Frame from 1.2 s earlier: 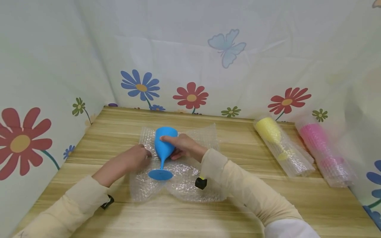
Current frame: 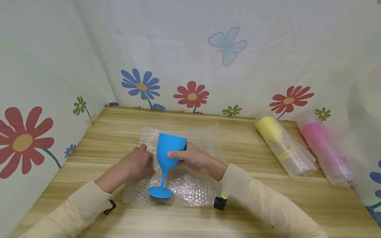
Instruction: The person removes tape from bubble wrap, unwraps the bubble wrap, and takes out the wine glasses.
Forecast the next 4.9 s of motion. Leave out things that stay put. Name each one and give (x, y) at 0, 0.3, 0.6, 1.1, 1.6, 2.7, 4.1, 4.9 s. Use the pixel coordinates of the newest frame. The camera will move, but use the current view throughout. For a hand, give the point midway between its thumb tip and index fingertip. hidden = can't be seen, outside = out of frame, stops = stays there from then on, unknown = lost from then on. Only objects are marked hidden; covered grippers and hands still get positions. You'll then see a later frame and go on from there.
blue plastic wine glass: (169, 157) (170, 162) (170, 162) (168, 171) (170, 176) (202, 122) (225, 101) (235, 107)
clear bubble wrap sheet: (180, 173) (180, 173) (181, 174) (189, 183) (190, 144) (179, 168) stops
right hand: (166, 148) (167, 152) (168, 153) (164, 163) (167, 169) (198, 122) (220, 99) (230, 103)

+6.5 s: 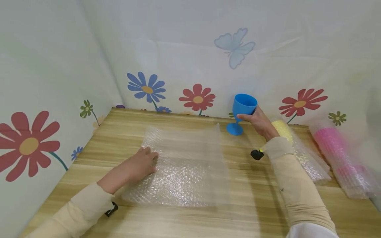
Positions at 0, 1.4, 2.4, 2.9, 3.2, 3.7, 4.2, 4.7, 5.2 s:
clear bubble wrap sheet: (180, 167) (153, 141) stops
yellow wine glass in bubble wrap: (298, 149) (298, 149) (298, 149) (298, 149) (298, 149) (287, 154) (285, 154) (284, 160) (273, 174)
left hand: (154, 161) (131, 137) stops
right hand: (238, 107) (237, 107) (238, 109) (258, 114) (274, 113) (280, 130) (273, 137) (272, 145) (262, 158)

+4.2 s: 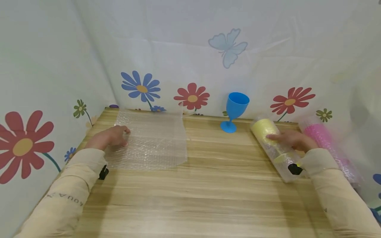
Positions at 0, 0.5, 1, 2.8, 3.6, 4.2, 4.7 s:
yellow wine glass in bubble wrap: (277, 148) (275, 153) (266, 165) (223, 182) stops
right hand: (266, 135) (264, 142) (255, 154) (220, 171) (220, 172) (217, 168) (217, 169)

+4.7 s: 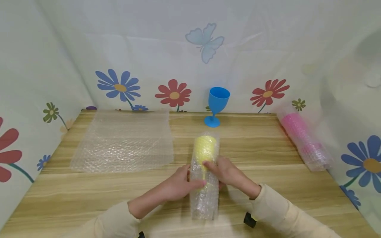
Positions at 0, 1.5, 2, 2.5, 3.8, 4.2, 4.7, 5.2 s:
yellow wine glass in bubble wrap: (205, 174) (198, 167) stops
left hand: (199, 172) (192, 163) (191, 159) (191, 159) (190, 158) (189, 156) (193, 153) (193, 153)
right hand: (202, 165) (198, 165) (197, 160) (198, 157) (201, 156) (203, 155) (206, 154) (210, 154)

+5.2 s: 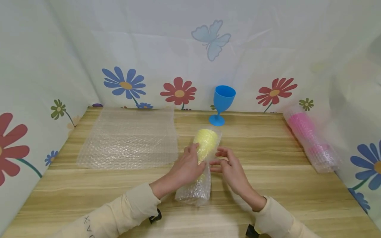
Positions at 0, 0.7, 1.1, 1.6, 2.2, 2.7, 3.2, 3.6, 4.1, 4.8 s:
yellow wine glass in bubble wrap: (200, 166) (201, 166) (202, 167) (203, 167) (208, 170) stops
left hand: (198, 151) (195, 153) (199, 151) (200, 144) (206, 145) (205, 141) (206, 141) stops
right hand: (214, 153) (212, 153) (214, 149) (214, 146) (217, 146) (216, 146) (215, 144) (217, 142) (216, 140) (211, 137)

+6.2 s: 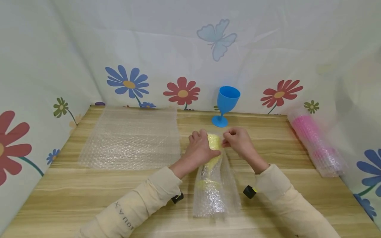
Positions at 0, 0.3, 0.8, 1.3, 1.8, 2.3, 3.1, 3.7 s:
left hand: (209, 145) (210, 146) (208, 147) (208, 148) (209, 149) (209, 148) (216, 154) (208, 154)
right hand: (219, 135) (221, 135) (228, 135) (237, 142) (246, 145) (226, 169) (223, 173) (223, 172)

